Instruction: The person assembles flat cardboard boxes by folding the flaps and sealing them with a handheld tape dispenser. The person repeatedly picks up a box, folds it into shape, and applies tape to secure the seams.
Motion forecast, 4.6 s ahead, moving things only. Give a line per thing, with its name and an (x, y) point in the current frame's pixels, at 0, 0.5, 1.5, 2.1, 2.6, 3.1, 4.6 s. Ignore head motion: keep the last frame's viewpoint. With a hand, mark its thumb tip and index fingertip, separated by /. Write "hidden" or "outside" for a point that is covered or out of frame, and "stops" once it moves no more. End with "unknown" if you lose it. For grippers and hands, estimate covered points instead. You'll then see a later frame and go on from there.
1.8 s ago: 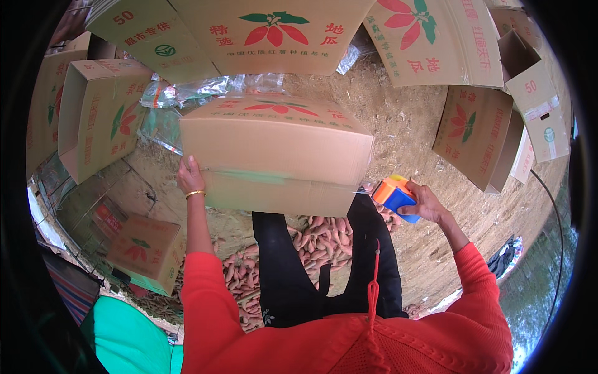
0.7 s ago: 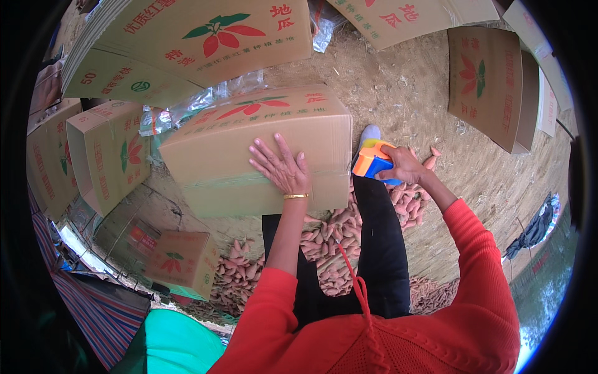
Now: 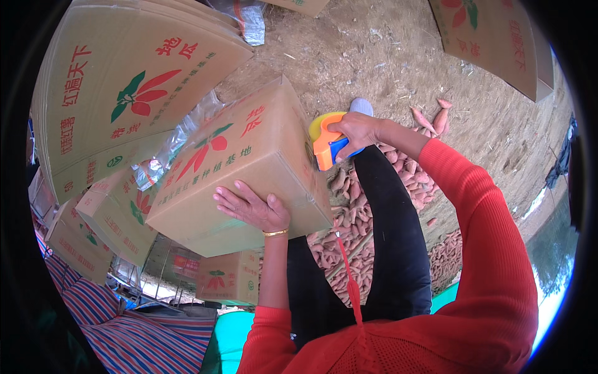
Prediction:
orange and blue tape dispenser: (330, 141) (330, 127) (349, 146) (375, 152) (360, 161) (321, 132) (333, 269)
assembled printed cardboard box: (243, 170) (248, 166) (257, 182) (249, 169) (246, 187) (233, 193) (259, 196)
left hand: (270, 193)/(236, 180) (269, 193)/(234, 181) (272, 191)/(238, 176) (311, 180)/(306, 152) (257, 192)/(239, 173) (185, 229)/(194, 225) (174, 160)/(177, 158)
right hand: (342, 160)/(338, 134) (329, 143)/(336, 121) (329, 151)/(348, 143) (360, 164)/(382, 150) (349, 166)/(372, 156) (308, 125)/(319, 124) (325, 287)/(348, 258)

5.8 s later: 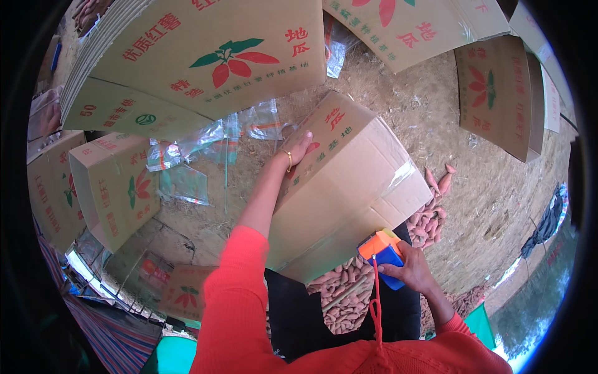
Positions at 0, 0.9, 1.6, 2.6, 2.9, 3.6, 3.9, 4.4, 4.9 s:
orange and blue tape dispenser: (384, 256) (396, 243) (363, 202) (370, 196) (398, 251) (298, 292) (308, 311) (309, 296) (311, 288)
assembled printed cardboard box: (341, 185) (346, 198) (327, 172) (307, 180) (330, 195) stops
left hand: (312, 134)/(308, 132) (316, 150)/(295, 146) (289, 138)/(270, 143) (266, 139)/(266, 138) (290, 149)/(288, 137) (279, 242)/(281, 244) (219, 170)/(222, 170) (275, 174)/(274, 172) (275, 191)/(279, 181)
right hand: (381, 269)/(393, 251) (393, 257)/(400, 240) (357, 204)/(362, 201) (361, 187)/(365, 196) (393, 257)/(402, 247) (294, 307)/(318, 288) (300, 323)/(326, 306) (302, 308)/(325, 299) (305, 300)/(328, 291)

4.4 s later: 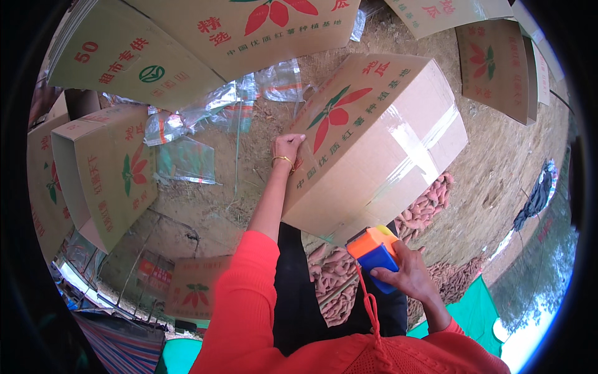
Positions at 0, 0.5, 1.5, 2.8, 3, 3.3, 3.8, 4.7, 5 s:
orange and blue tape dispenser: (377, 256) (373, 249) (390, 237) (353, 206) (351, 203) (356, 204) (358, 203) hidden hidden
assembled printed cardboard box: (372, 148) (372, 146) (383, 154) (346, 133) (350, 134) (340, 126) (367, 146) hidden hidden
left hand: (303, 135)/(299, 134) (313, 148)/(308, 142) (315, 161)/(293, 158) (298, 157)/(274, 158) (305, 157)/(281, 156) (297, 153)/(273, 152) (333, 172)/(322, 164) unknown
right hand: (375, 271)/(392, 257) (372, 263)/(389, 249) (388, 252)/(394, 236) (348, 198)/(349, 198) (347, 194)/(349, 195) (350, 195)/(357, 203) (348, 187)/(356, 197) (485, 264)/(474, 244) (504, 264)/(494, 239)

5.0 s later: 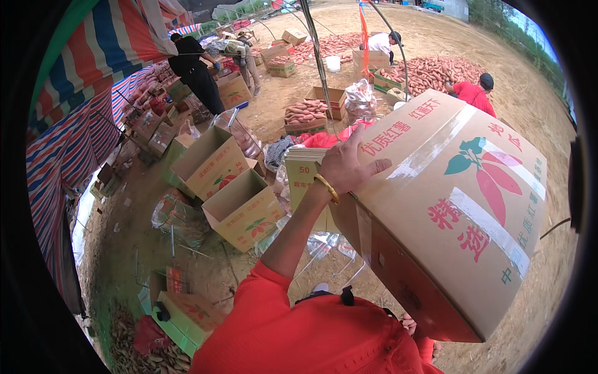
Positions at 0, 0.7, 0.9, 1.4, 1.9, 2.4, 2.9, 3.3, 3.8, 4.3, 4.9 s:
orange and blue tape dispenser: hidden hidden hidden hidden hidden hidden hidden (299, 180) (319, 203) (337, 210) (346, 207)
assembled printed cardboard box: (439, 210) (386, 251) (372, 238) (334, 211) (358, 218) (358, 204) (312, 193) (286, 166) (314, 122) stops
left hand: (391, 167)/(363, 126) (354, 238)/(351, 229) (337, 242)/(338, 216) (289, 231)/(285, 188) (318, 234)/(326, 188) (344, 236)/(341, 187) (282, 200)/(268, 166) (244, 142)/(230, 121) (262, 189)/(256, 182) (263, 200)/(262, 201) (195, 116)/(206, 107)
right hand: (442, 306)/(436, 307) (417, 277)/(411, 279) (404, 264)/(399, 267) (358, 230)/(355, 234) (376, 257)/(370, 261) (387, 249)/(382, 253) (346, 207)/(344, 213) (298, 167)/(298, 173) (315, 199)/(317, 205) (335, 206)/(334, 213) (345, 201)/(345, 208)

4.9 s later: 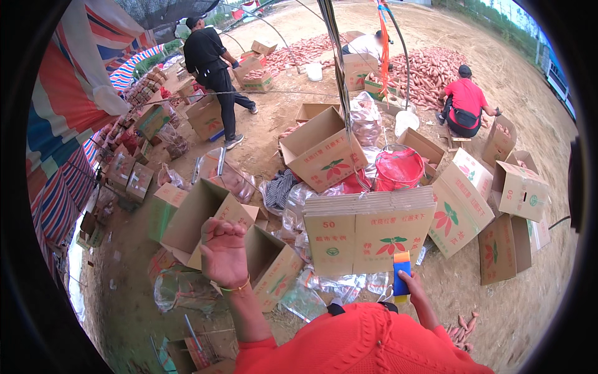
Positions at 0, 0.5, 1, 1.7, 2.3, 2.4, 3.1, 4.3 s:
orange and blue tape dispenser: (402, 276) (403, 265) (404, 271) (422, 295) (436, 288) (439, 288) (446, 282) (427, 269)
flat printed cardboard box: (367, 243) (367, 243) (367, 243) (367, 243) (367, 243) (367, 243) (368, 238) (367, 282)
left hand: (202, 245)/(215, 221) (227, 237)/(237, 213) (262, 227)/(266, 214) (317, 240)/(316, 236) (349, 225)/(344, 215) (355, 225)/(349, 213) (365, 233)/(365, 216) (327, 302)/(313, 291)
right hand: (400, 271)/(399, 275) (402, 263)/(399, 264) (404, 268)/(401, 271) (421, 291)/(419, 294) (436, 288)/(434, 291) (438, 286)/(437, 289) (446, 280)/(447, 283) (425, 268)/(429, 268)

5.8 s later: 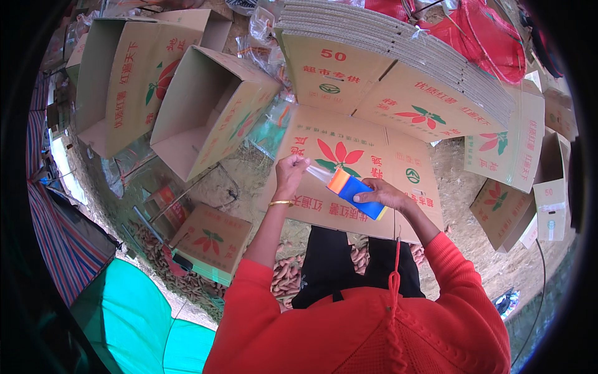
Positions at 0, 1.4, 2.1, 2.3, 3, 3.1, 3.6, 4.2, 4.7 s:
orange and blue tape dispenser: (357, 194) (358, 191) (359, 189) (357, 187) (447, 207) (455, 209) (454, 217) (449, 222) (447, 223)
flat printed cardboard box: (355, 178) (345, 173) (342, 169) (349, 171) (367, 184) (367, 185) (366, 187) (382, 181) hidden
left hand: (305, 160)/(305, 164) (287, 182)/(294, 184) (274, 161)/(285, 171) (290, 166)/(277, 170) (274, 165)/(262, 169) (273, 166)/(262, 169) (268, 166)/(259, 171) (314, 173)/(308, 156) unknown
right hand: (357, 199)/(359, 193) (354, 191)/(360, 188) (352, 188)/(364, 184) (348, 187)/(361, 187) (446, 206)/(445, 209) (454, 208)/(453, 213) (455, 216)/(452, 220) (451, 218)/(446, 223) (450, 220)/(443, 221)

